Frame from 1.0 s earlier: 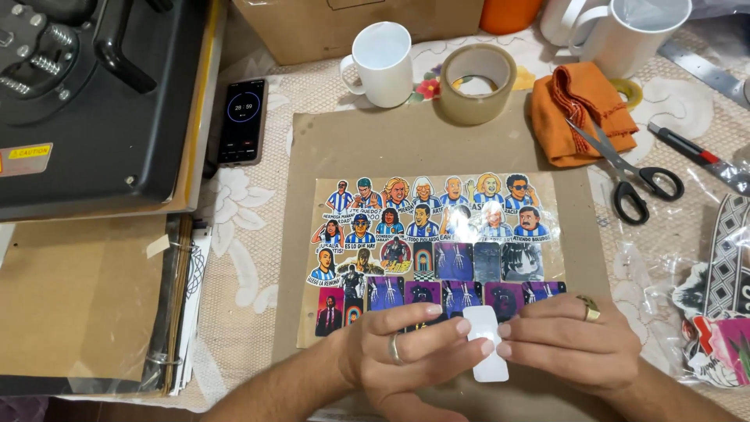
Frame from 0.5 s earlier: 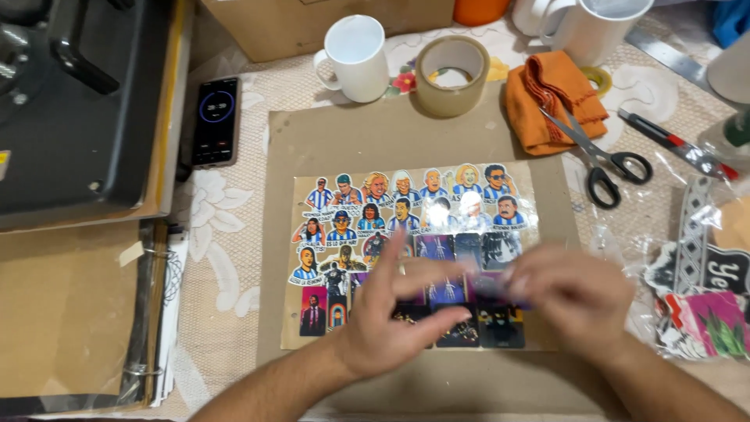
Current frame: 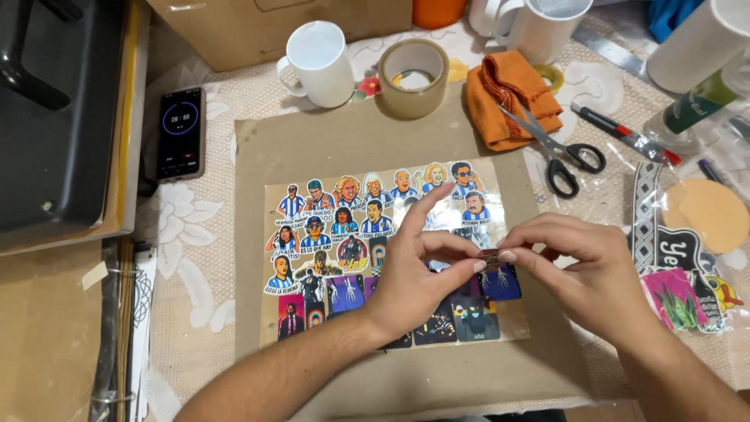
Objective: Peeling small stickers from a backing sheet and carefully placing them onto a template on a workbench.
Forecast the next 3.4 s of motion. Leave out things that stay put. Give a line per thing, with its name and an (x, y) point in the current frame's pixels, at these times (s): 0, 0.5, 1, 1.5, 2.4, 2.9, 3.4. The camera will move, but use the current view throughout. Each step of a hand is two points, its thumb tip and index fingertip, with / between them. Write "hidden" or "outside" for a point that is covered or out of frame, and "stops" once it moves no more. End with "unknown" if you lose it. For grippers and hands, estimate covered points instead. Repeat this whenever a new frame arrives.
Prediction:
small red floral sticker with white back: (490, 254) (498, 242) (511, 312) (510, 320) (511, 314) (501, 295) (512, 310)
left hand: (482, 265)/(451, 184) (471, 271)/(469, 201) (471, 292)/(479, 211) (490, 305)/(526, 282) (497, 353)/(549, 340) (501, 346)/(535, 293) (239, 302)/(206, 262)
right hand: (504, 254)/(502, 255) (503, 229)/(504, 206) (516, 298)/(512, 274) (513, 299)/(515, 278) (512, 300)/(518, 276) (518, 287)/(523, 268) (540, 284)/(553, 249)

